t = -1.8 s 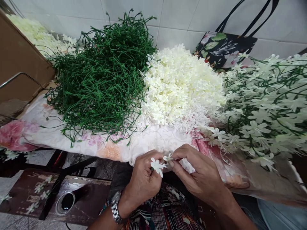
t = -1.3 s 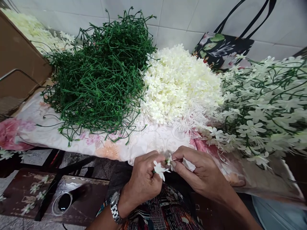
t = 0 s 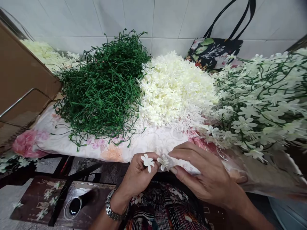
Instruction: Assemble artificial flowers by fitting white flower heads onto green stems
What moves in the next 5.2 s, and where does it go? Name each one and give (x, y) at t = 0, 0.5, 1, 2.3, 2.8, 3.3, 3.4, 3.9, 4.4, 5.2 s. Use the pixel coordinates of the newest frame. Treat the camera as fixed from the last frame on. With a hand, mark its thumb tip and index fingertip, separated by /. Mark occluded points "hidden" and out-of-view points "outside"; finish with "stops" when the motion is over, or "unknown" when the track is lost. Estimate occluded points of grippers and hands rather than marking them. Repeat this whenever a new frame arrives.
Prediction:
forked green plastic stem: hidden hidden hidden hidden hidden (134, 132) (134, 132) (140, 132) (160, 137) (160, 147)
left hand: (166, 160)/(160, 173) (164, 165)/(160, 175) (160, 161)/(153, 172) (162, 160)/(167, 153) (153, 151)/(159, 154) (133, 146)/(141, 146) (131, 146)/(139, 145) (128, 145)/(134, 143) (134, 143)/(138, 139) (155, 147)/(159, 151)
right hand: (176, 164)/(169, 158) (172, 165)/(168, 168) (169, 162)/(164, 166) unknown

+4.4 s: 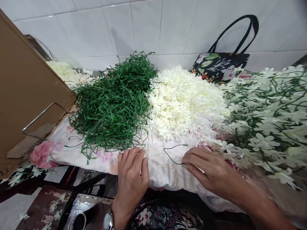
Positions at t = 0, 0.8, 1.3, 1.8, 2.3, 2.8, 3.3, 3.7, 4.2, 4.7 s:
forked green plastic stem: (172, 153) (172, 165) (163, 167) (163, 171) (164, 167) (165, 139) (166, 145) (166, 151) (167, 162) (165, 169)
white flower head: hidden hidden hidden hidden hidden hidden hidden (166, 135) (178, 160) (175, 165)
left hand: (144, 158)/(148, 154) (166, 165)/(171, 168) (162, 163)/(164, 168) (163, 167)/(168, 170) (162, 166)/(167, 167) (161, 140)/(167, 141) (162, 134)/(166, 136) (167, 133)/(170, 134) (182, 160)/(174, 156) (182, 167)/(175, 163)
right hand: (188, 162)/(184, 168) (190, 184)/(182, 182) (211, 153)/(206, 157) (203, 156)/(196, 156) (197, 161)/(198, 168) (201, 153)/(192, 151) (204, 154)/(199, 159) (207, 156)/(203, 161) (197, 163)/(199, 166) (183, 168)/(184, 170)

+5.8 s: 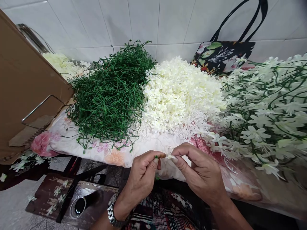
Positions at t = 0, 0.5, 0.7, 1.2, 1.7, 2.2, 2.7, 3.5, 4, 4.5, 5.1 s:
forked green plastic stem: (156, 158) (162, 163) (161, 162) (162, 162) (160, 160) (160, 159) (158, 158) (159, 164) (156, 162) (156, 168) (148, 181)
white flower head: (170, 157) (167, 162) (166, 161) (165, 161) (164, 159) (162, 158) (159, 156) (161, 162) (158, 159) (149, 155) (135, 174)
left hand: (158, 157)/(167, 158) (158, 166)/(173, 161) (157, 163)/(169, 164) (158, 161)/(165, 171) (158, 159)/(162, 172) (157, 160)/(157, 173) (156, 159)/(156, 169) (156, 163)/(153, 175) (156, 161)/(153, 173) (150, 157)/(152, 167) (155, 176)/(154, 181)
right hand: (174, 156)/(173, 160) (173, 161)/(168, 166) (172, 160)/(168, 164) (168, 159)/(167, 165) (167, 157)/(165, 160) (166, 156)/(164, 161) (163, 156)/(161, 161) (167, 162)/(163, 165) (163, 160)/(161, 162) (162, 169)/(159, 172) (158, 182)/(150, 178)

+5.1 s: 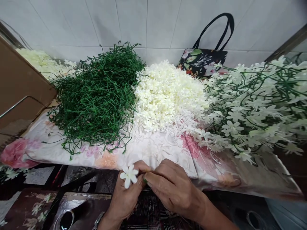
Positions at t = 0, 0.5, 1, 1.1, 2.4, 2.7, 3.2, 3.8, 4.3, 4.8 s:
forked green plastic stem: (143, 180) (146, 149) (147, 129) (148, 128) (142, 150) (138, 152) (144, 154) (149, 151) (156, 156) (152, 163)
white flower head: (129, 175) hidden hidden hidden hidden (130, 149) (137, 151) (153, 161) (147, 165) (154, 174)
white flower head: hidden hidden hidden hidden (156, 154) (155, 155) (157, 151) (167, 155) (165, 154) (161, 156)
right hand: (153, 180)/(144, 177) (171, 149)/(170, 156) (177, 148)/(174, 154) (179, 148)/(174, 152) (162, 155)/(161, 154) (162, 155)/(157, 157) (162, 153)/(158, 153) (171, 151)/(172, 157) (169, 155)/(169, 161) (167, 157)/(161, 162)

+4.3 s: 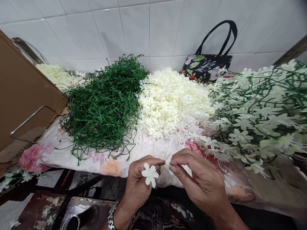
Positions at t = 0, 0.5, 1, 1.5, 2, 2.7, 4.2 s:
forked green plastic stem: (159, 165) (155, 172) (152, 176) (148, 176) (151, 178) (148, 168) (154, 184)
white flower head: (150, 174) (157, 184) (158, 180) (154, 181) (158, 184) (141, 173) (158, 192)
white flower head: (168, 164) (163, 165) (161, 164) (158, 164) (159, 166) (153, 166) (159, 171)
left hand: (162, 167)/(169, 168) (158, 171)/(168, 172) (154, 170)/(165, 172) (152, 169)/(159, 178) (155, 169)/(158, 182) (151, 166)/(151, 178) (151, 173)/(158, 179)
right hand: (172, 165)/(171, 171) (170, 167)/(164, 172) (167, 166)/(163, 171) (164, 166)/(161, 171) (164, 167)/(161, 174) (161, 171)/(156, 170) (163, 171)/(158, 174)

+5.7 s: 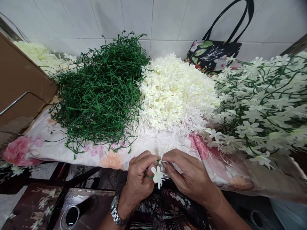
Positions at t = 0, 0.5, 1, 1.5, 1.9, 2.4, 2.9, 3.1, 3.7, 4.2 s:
forked green plastic stem: (157, 166) (157, 170) (156, 170) (152, 164) (151, 165) (149, 167) (147, 168) (146, 167) (147, 162) (149, 162)
white flower head: (158, 176) (162, 174) (163, 171) (149, 173) (149, 175) (151, 172) (152, 170) (151, 167) (138, 166) (143, 167)
white flower head: (161, 160) (160, 160) (160, 158) (157, 163) (156, 163) (154, 157) (152, 156) (151, 156) (152, 162) (153, 162)
left hand: (156, 163)/(163, 167) (156, 161)/(159, 172) (156, 159)/(157, 171) (153, 166)/(154, 176) (152, 166)/(153, 176) (149, 164)/(152, 172) (149, 162)/(152, 172) (149, 162)/(151, 172) (147, 162)/(150, 165) (149, 162)/(156, 165)
right hand: (167, 162)/(163, 167) (166, 161)/(161, 166) (166, 159)/(161, 165) (166, 166)/(161, 166) (164, 164)/(159, 168) (161, 161)/(154, 164) (160, 160)/(152, 163) (160, 159)/(151, 163) (160, 163)/(154, 165) (159, 159)/(155, 164)

